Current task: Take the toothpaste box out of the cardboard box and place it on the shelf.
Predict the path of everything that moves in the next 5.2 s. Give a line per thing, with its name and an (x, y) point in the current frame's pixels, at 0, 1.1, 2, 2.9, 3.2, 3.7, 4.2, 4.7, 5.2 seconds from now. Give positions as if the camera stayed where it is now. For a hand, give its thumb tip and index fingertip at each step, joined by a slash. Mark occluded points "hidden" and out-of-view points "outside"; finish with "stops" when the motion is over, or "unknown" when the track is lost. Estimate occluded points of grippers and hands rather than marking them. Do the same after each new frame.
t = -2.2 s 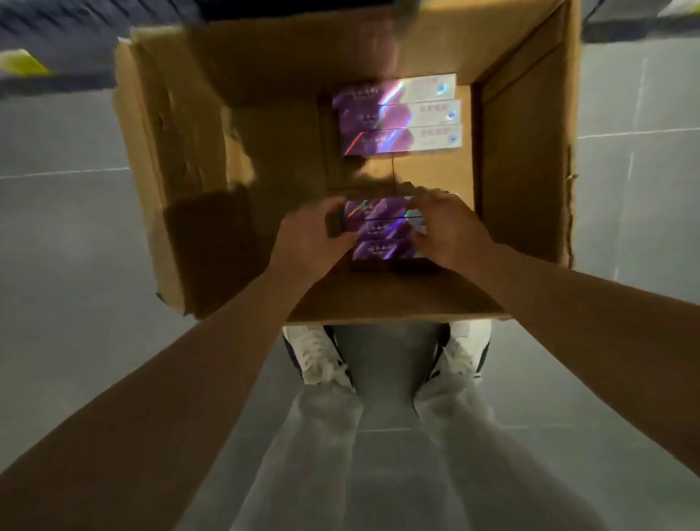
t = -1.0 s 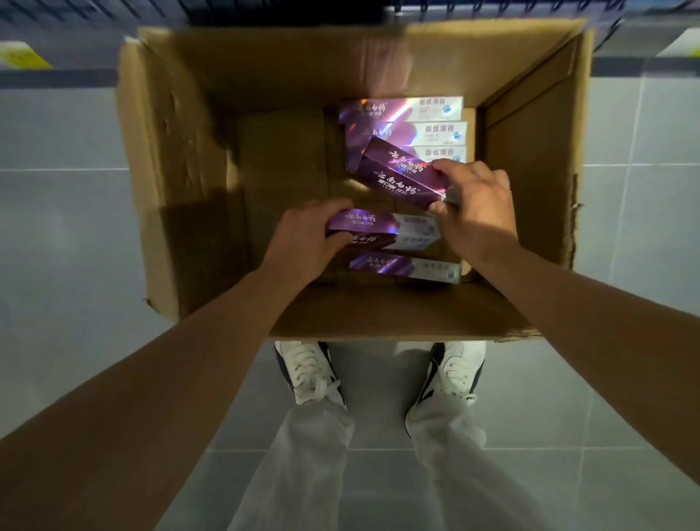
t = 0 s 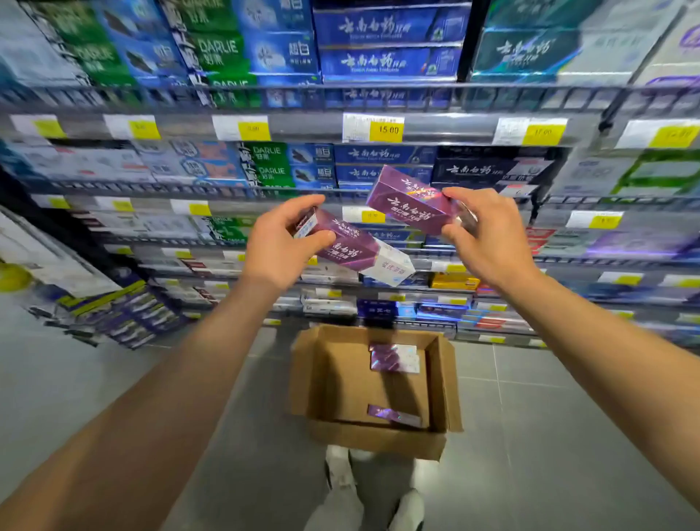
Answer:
purple and white toothpaste box: (424, 205) outside outside outside outside outside outside outside hidden
purple and white toothpaste box: (355, 247) outside outside outside outside outside outside outside outside
left hand: (333, 237)/(323, 201) outside outside outside outside outside outside outside (407, 215)/(397, 187)
right hand: (448, 228)/(443, 198) outside outside outside outside outside outside outside (454, 220)/(451, 187)

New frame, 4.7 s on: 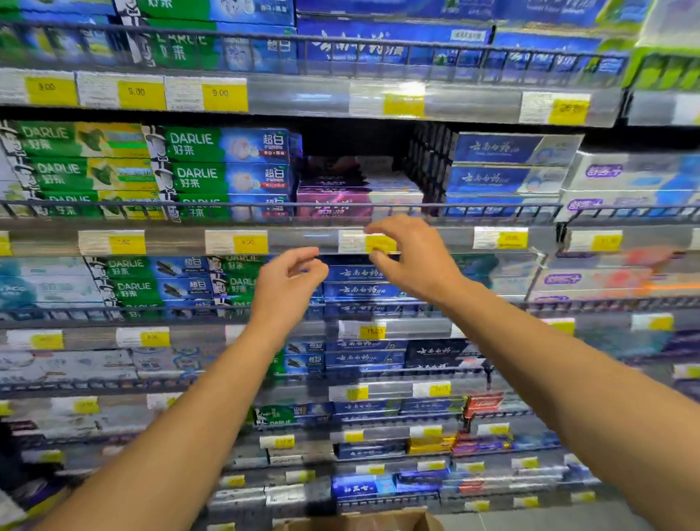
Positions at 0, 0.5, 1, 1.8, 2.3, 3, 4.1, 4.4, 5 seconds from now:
purple and white toothpaste box: hidden outside outside outside outside outside (373, 514) (389, 502) (388, 430)
purple and white toothpaste box: hidden outside outside outside outside outside (398, 468) (424, 422) (427, 313)
left hand: (324, 264)/(321, 248) (415, 414)/(401, 387) outside outside outside outside (352, 482)/(348, 457) (344, 467)/(337, 433) (314, 361)/(307, 325)
right hand: (372, 252)/(368, 231) (450, 412)/(438, 381) outside outside outside outside (413, 485)/(408, 461) (447, 440)/(434, 415) (455, 329)/(440, 292)

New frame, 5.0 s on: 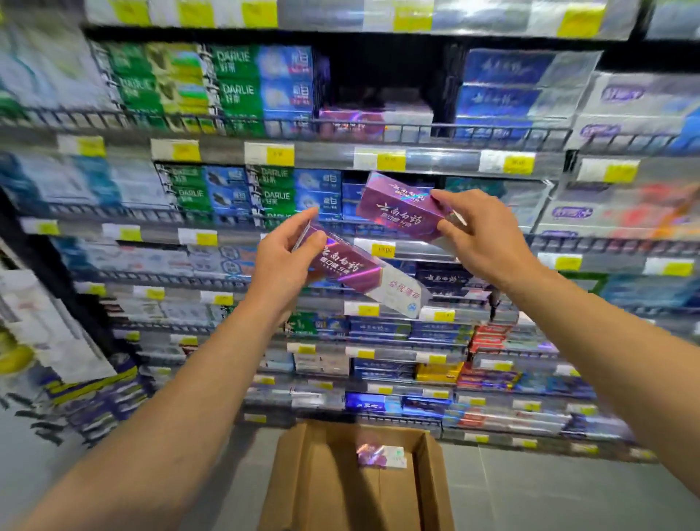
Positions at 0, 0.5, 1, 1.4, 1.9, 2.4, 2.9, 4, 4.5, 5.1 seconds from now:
purple and white toothpaste box: (363, 270) (300, 152) (303, 130) (311, 124) (339, 103) (366, 89) (365, 90) hidden hidden hidden
purple and white toothpaste box: (416, 210) (373, 107) (376, 93) (367, 100) (370, 82) hidden hidden hidden hidden hidden
left hand: (320, 234)/(317, 209) (279, 126)/(279, 106) (272, 108)/(273, 89) (276, 105)/(275, 86) (303, 90)/(298, 75) (324, 86)/(322, 74) (292, 96)/(290, 90) (376, 322)/(372, 303) (384, 418)/(377, 400) (366, 461)/(362, 450)
right hand: (438, 224)/(430, 194) (403, 115)/(392, 102) (394, 88)/(382, 74) (384, 88)/(371, 79) (355, 133)/(352, 100) (386, 133)/(380, 87) (387, 118)/(380, 79) (401, 331)/(406, 303) (412, 425)/(411, 402) (388, 475)/(391, 458)

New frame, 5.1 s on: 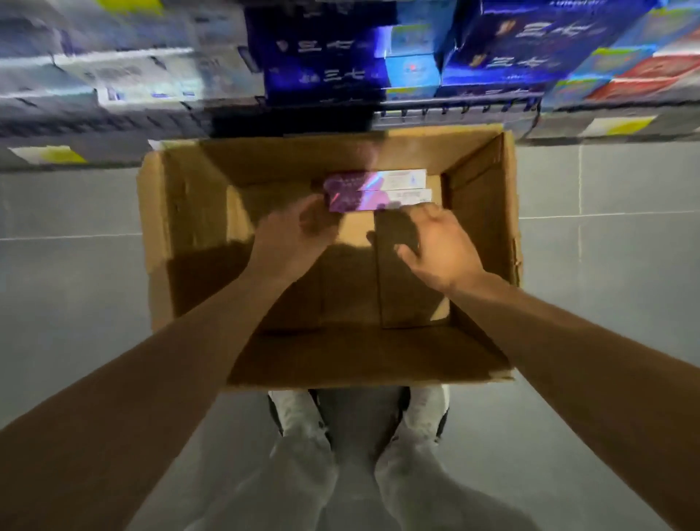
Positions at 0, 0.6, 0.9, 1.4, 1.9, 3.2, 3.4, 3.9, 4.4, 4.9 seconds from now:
purple and white toothpaste box: (380, 199) (366, 203) (372, 218) (369, 238) hidden hidden hidden hidden hidden hidden
purple and white toothpaste box: (376, 181) (364, 186) (371, 198) (349, 208) hidden hidden hidden hidden hidden hidden
left hand: (339, 229)/(329, 200) (321, 200)/(325, 176) (328, 220)/(330, 196) (323, 216)/(312, 193) (31, 249)/outside unknown
right hand: (398, 244)/(403, 204) (409, 220)/(414, 186) (419, 228)/(425, 201) (407, 255)/(415, 233) (634, 337)/(658, 228) unknown

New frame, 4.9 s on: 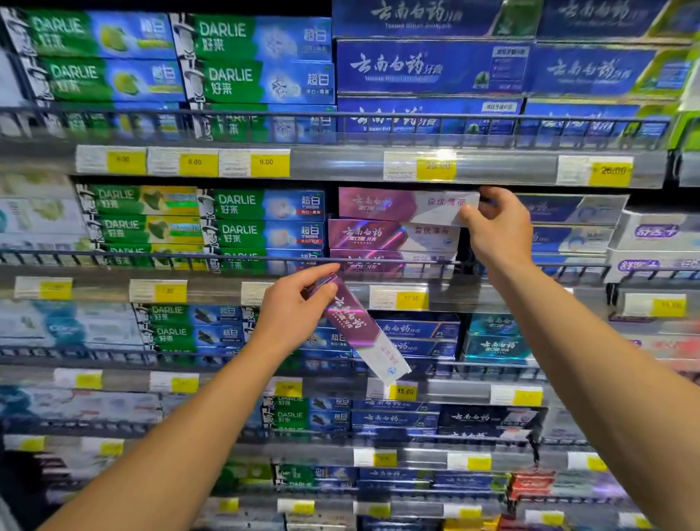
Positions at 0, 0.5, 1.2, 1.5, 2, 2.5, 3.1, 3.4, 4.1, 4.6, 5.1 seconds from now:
purple and white toothpaste box: (361, 328) (357, 326) (366, 305) (379, 259) (403, 228) (409, 209) (405, 204) (403, 201) (399, 208) stops
left hand: (331, 283)/(336, 262) (327, 283)/(332, 262) (313, 263)/(318, 242) (310, 235)/(310, 217) (340, 222)/(327, 200) (351, 225)/(329, 178) (357, 239)/(328, 182) (355, 239)/(326, 186) (357, 258)/(343, 204) (355, 273)/(349, 217) (353, 273)/(347, 216)
right hand: (462, 205)/(477, 189) (458, 199)/(458, 194) (468, 207)/(472, 195) (459, 235)/(454, 231) (459, 249)/(474, 203) (459, 232)/(477, 191) (455, 223)/(471, 187) (453, 220)/(467, 188) (450, 216)/(468, 188) (450, 217)/(464, 201) (452, 231)/(463, 211)

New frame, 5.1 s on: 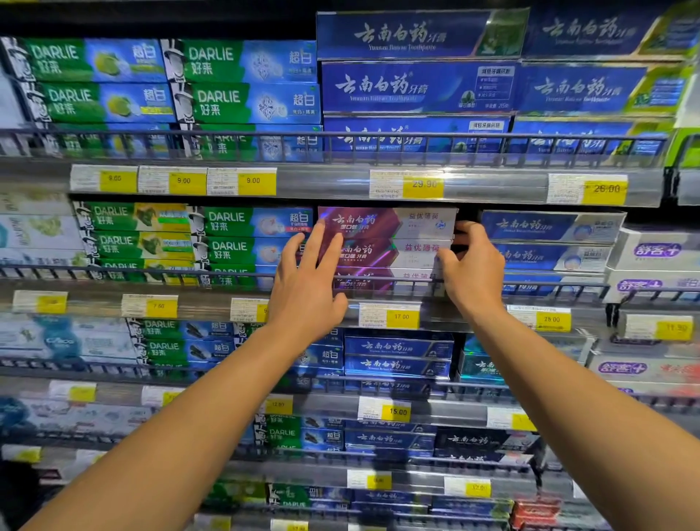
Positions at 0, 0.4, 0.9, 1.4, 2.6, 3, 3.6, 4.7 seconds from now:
left hand: (341, 291)/(335, 233) (340, 288)/(332, 231) (339, 286)/(326, 228) (355, 323)/(346, 270) (350, 310)/(344, 266) (354, 308)/(340, 255) (358, 286)/(347, 230) (351, 260)/(334, 206)
right hand: (443, 248)/(454, 228) (441, 247)/(457, 225) (436, 250)/(453, 213) (406, 328)/(405, 286) (400, 306)/(401, 270) (397, 313)/(404, 268) (402, 284)/(413, 244) (424, 273)/(444, 233)

